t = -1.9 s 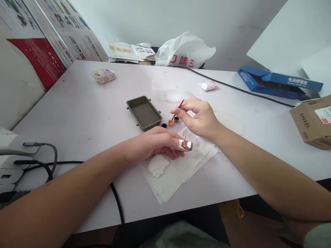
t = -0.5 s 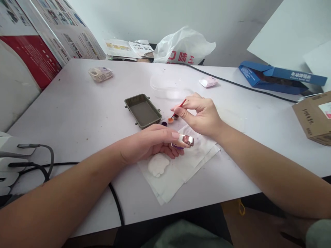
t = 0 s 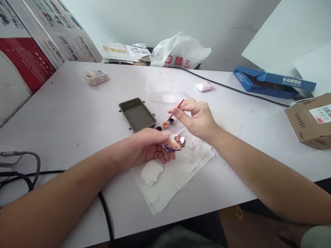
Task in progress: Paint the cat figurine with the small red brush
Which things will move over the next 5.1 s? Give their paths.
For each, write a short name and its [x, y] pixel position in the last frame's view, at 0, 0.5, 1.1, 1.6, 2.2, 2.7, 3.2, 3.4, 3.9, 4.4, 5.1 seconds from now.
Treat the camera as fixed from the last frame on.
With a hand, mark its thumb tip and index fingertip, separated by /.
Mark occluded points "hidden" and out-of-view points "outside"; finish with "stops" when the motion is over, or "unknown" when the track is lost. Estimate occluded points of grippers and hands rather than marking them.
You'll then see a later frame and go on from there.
painted cat figurine: [174, 143] [182, 158] [174, 144] [173, 144] [177, 146] [177, 147] [177, 144] [177, 144] [177, 144] [176, 145] [177, 148]
small red paintbrush: [175, 110] [170, 116] [180, 108] [195, 116] [186, 120] [189, 118] [192, 121] [194, 124] [195, 120] [200, 119] [194, 124]
left hand: [173, 136]/[181, 152] [183, 153]/[186, 161] [174, 132]/[179, 153] [174, 129]/[178, 151] [179, 134]/[183, 152] [178, 137]/[182, 154] [180, 134]/[184, 151] [180, 135]/[185, 149] [180, 136]/[184, 152] stops
right hand: [170, 111]/[169, 117] [165, 119]/[166, 125] [174, 111]/[174, 117] [195, 110]/[184, 118] [179, 119]/[173, 128] [180, 119]/[177, 126] [184, 123]/[184, 143] [184, 127]/[184, 141] [183, 125]/[184, 136] [193, 117]/[186, 132] [192, 126]/[183, 140]

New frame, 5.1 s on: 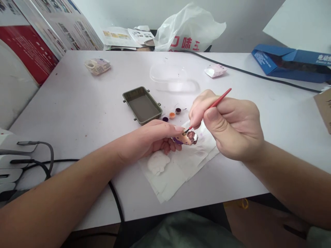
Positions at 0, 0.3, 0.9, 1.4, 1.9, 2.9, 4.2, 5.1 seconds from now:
painted cat figurine: [185, 138] [185, 141] [184, 143] [185, 143] [187, 146] [189, 147] [182, 141] [183, 141]
small red paintbrush: [207, 112] [206, 111] [204, 114] [203, 113] [202, 95] [176, 108] [201, 111] [202, 112]
left hand: [189, 129]/[193, 145] [187, 132]/[191, 149] [183, 135]/[190, 151] [187, 134]/[192, 151] [185, 141]/[193, 155] [190, 143]/[193, 157] [186, 133]/[191, 148] [185, 132]/[189, 146]
right hand: [205, 113]/[193, 130] [203, 114]/[192, 132] [205, 113]/[190, 131] [203, 111]/[192, 132] [199, 94]/[187, 109] [172, 111]/[171, 117] [200, 110]/[189, 116] [202, 110]/[190, 123]

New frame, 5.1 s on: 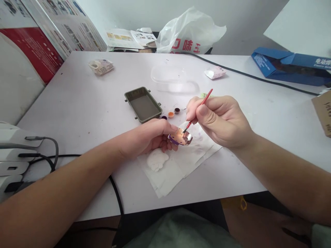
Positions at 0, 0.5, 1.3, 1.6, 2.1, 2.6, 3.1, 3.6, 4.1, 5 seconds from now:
small red paintbrush: [198, 111] [201, 106] [195, 113] [196, 110] [199, 105] [196, 109] [196, 110] [199, 107] [190, 109] [195, 112]
right hand: [198, 108]/[186, 121] [203, 102]/[190, 117] [197, 110]/[183, 128] [198, 107]/[186, 125] [200, 102]/[188, 118] [197, 106]/[185, 121] [199, 106]/[184, 122] [198, 102]/[186, 115] [184, 109]/[187, 122] [186, 111]/[190, 122]

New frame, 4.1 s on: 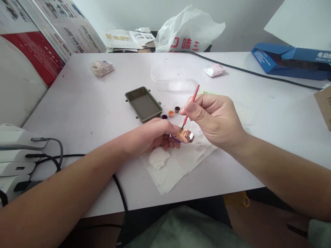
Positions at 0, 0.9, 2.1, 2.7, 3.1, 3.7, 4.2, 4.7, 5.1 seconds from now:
small red paintbrush: [190, 107] [195, 110] [202, 107] [194, 110] [192, 113] [194, 111] [197, 107] [196, 109] [197, 111]
right hand: [184, 107]/[187, 120] [186, 109]/[191, 120] [201, 101]/[192, 114] [196, 105]/[187, 120] [194, 110]/[185, 126] [195, 105]/[186, 123] [193, 103]/[187, 122] [188, 110]/[189, 124] [188, 109]/[191, 125]

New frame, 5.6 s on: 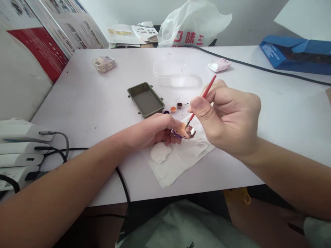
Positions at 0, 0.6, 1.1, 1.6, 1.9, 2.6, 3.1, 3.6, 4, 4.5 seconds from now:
small red paintbrush: [201, 102] [202, 105] [203, 102] [208, 98] [208, 98] [207, 98] [206, 101] [206, 105] [204, 107] [204, 104]
right hand: [191, 103]/[197, 121] [189, 104]/[200, 122] [191, 102]/[203, 121] [193, 100]/[204, 119] [193, 100]/[208, 119] stops

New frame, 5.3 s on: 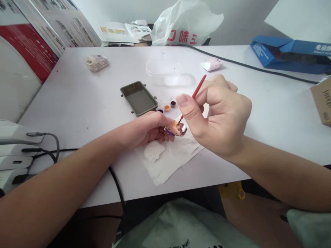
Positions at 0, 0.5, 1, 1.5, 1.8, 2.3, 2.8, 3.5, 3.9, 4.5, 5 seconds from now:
painted cat figurine: [175, 129] [175, 128] [174, 129] [175, 128] [175, 128] [174, 129] [170, 131] [168, 132] [170, 134] [174, 133] [174, 130]
small red paintbrush: [192, 100] [193, 95] [192, 101] [190, 98] [192, 97] [197, 92] [176, 115] [187, 114] [183, 97] [171, 98] [176, 93]
left hand: [175, 122]/[181, 133] [175, 121]/[180, 132] [177, 122]/[180, 133] [177, 122]/[180, 133] [177, 123]/[181, 134] [180, 125]/[183, 135] [173, 128]/[178, 141] [168, 127]/[177, 141] [169, 131]/[179, 143] [177, 132]/[181, 142] [178, 128]/[182, 139]
right hand: [178, 97]/[197, 117] [179, 93]/[198, 114] [179, 95]/[197, 117] [178, 93]/[192, 114] [179, 92]/[195, 113] [184, 90]/[200, 112] [169, 118]/[183, 122] [183, 122]/[183, 123] [177, 102]/[178, 105] [168, 102]/[166, 106] [170, 96]/[172, 102]

